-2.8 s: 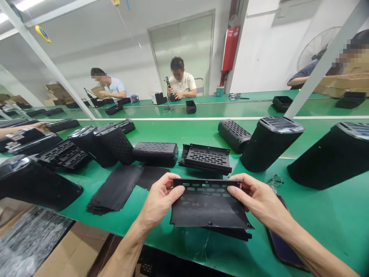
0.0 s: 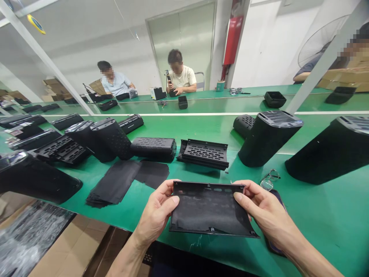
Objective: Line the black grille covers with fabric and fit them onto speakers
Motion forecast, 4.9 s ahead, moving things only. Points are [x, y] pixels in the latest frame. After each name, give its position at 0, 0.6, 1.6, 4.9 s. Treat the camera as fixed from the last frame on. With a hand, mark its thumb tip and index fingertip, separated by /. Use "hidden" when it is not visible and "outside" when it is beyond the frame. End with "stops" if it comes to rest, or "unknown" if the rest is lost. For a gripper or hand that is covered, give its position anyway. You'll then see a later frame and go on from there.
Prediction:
black slotted grille cover: [210, 209] [209, 211] [205, 215] [177, 177]
black speaker body: [268, 138] [268, 138] [268, 138] [206, 185]
left hand: [180, 195]/[183, 182] [178, 203]/[181, 184] [171, 201]/[177, 185] [144, 221]/[170, 177]
right hand: [235, 191]/[230, 184] [236, 195]/[232, 187] [233, 198]/[228, 193] [169, 198]/[169, 152]

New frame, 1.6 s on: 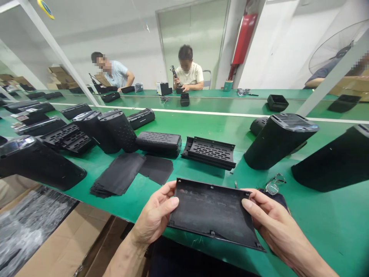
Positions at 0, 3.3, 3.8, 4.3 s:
black slotted grille cover: [213, 213] [190, 173] [185, 167] [203, 148]
black speaker body: [278, 142] [211, 184] [213, 180] [210, 160]
left hand: [179, 197]/[185, 181] [155, 213]/[178, 173] [153, 202]/[178, 160] [150, 175]/[155, 140]
right hand: [242, 198]/[235, 193] [182, 193]/[182, 146] [185, 184]/[176, 137] [213, 198]/[235, 153]

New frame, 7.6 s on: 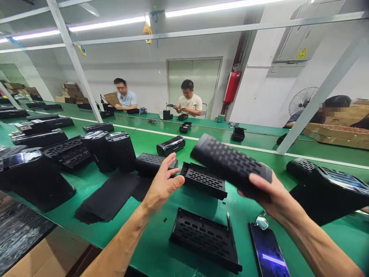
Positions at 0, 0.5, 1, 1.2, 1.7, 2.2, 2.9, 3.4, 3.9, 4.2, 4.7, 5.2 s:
black slotted grille cover: [232, 162] [244, 167] [265, 174] stops
black speaker body: [231, 168] [243, 171] [265, 177] stops
black slotted grille cover: [205, 239] [205, 239] [205, 239] [205, 239] [205, 239] [207, 238] [209, 232] [212, 236] [213, 237] [210, 233] [209, 238] [211, 237]
black fabric sheet: hidden [154, 193] [161, 198] [177, 203] [203, 233] [205, 233] [209, 235] [212, 238] [213, 239] [210, 235] [209, 239] [211, 238]
left hand: [181, 177]/[175, 157] [156, 192]/[155, 194] [163, 189]/[162, 198] [177, 194]/[176, 205] [177, 213]/[168, 223] [182, 218]/[173, 227] [184, 219]/[178, 212] [185, 218]/[181, 213] [183, 226]/[181, 211] [183, 224]/[183, 210] [185, 226]/[186, 212] [188, 224]/[186, 213]

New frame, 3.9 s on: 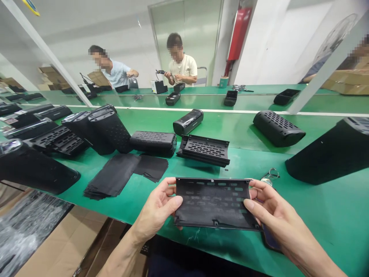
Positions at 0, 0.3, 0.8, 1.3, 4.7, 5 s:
black speaker body: [329, 152] [329, 152] [329, 152] [329, 152] [204, 198] [208, 188]
black slotted grille cover: [214, 203] [211, 201] [210, 205] [212, 204] [206, 174] [210, 170]
left hand: [182, 197]/[180, 183] [182, 195]/[182, 182] [184, 197]/[184, 184] [187, 195]/[185, 184] [171, 213]/[202, 180] [166, 192]/[182, 156]
right hand: [247, 196]/[247, 184] [239, 231]/[225, 220] [231, 225]/[224, 227] [241, 216]/[237, 212] [207, 193]/[203, 145] [221, 195]/[218, 137]

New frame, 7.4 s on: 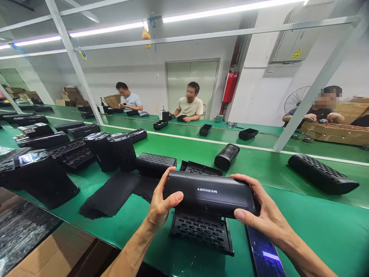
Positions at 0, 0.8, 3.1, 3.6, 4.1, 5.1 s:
black speaker body: [210, 196] [221, 211] [261, 157] [257, 161] [251, 168] [251, 168]
black slotted grille cover: hidden [221, 208] [261, 157] [257, 162] [251, 170] [251, 170]
black fabric sheet: hidden hidden [149, 188] [154, 190] [175, 199] [203, 229]
left hand: [181, 192]/[175, 169] [189, 198]/[186, 176] [148, 200]/[148, 201] [156, 190]/[154, 193] [175, 198]/[174, 208] [179, 210]/[179, 208]
right hand: [236, 206]/[235, 177] [252, 208]/[243, 189] [250, 140]/[255, 147] unknown

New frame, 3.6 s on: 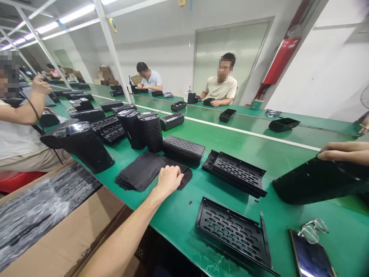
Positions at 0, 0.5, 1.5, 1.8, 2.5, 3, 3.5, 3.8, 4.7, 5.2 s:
black speaker body: [324, 166] [322, 175] stops
black slotted grille cover: [325, 167] [323, 179] stops
black slotted grille cover: [234, 235] [234, 235] [234, 235] [233, 235] [238, 246] [241, 243] [242, 250] [237, 243] [239, 251] [237, 254]
black fabric sheet: [180, 175] [207, 193] [234, 230] [232, 229] [243, 235] [242, 242] [243, 252] [238, 245] [240, 249] [239, 256]
left hand: [182, 175]/[180, 178] [207, 191]/[204, 201] [206, 202]/[206, 200] [209, 205]/[207, 199] [208, 202]/[200, 208] [215, 214]/[205, 218] [211, 219]/[210, 214] [208, 220]/[209, 217] [217, 225]/[217, 227] [218, 228]/[216, 229]

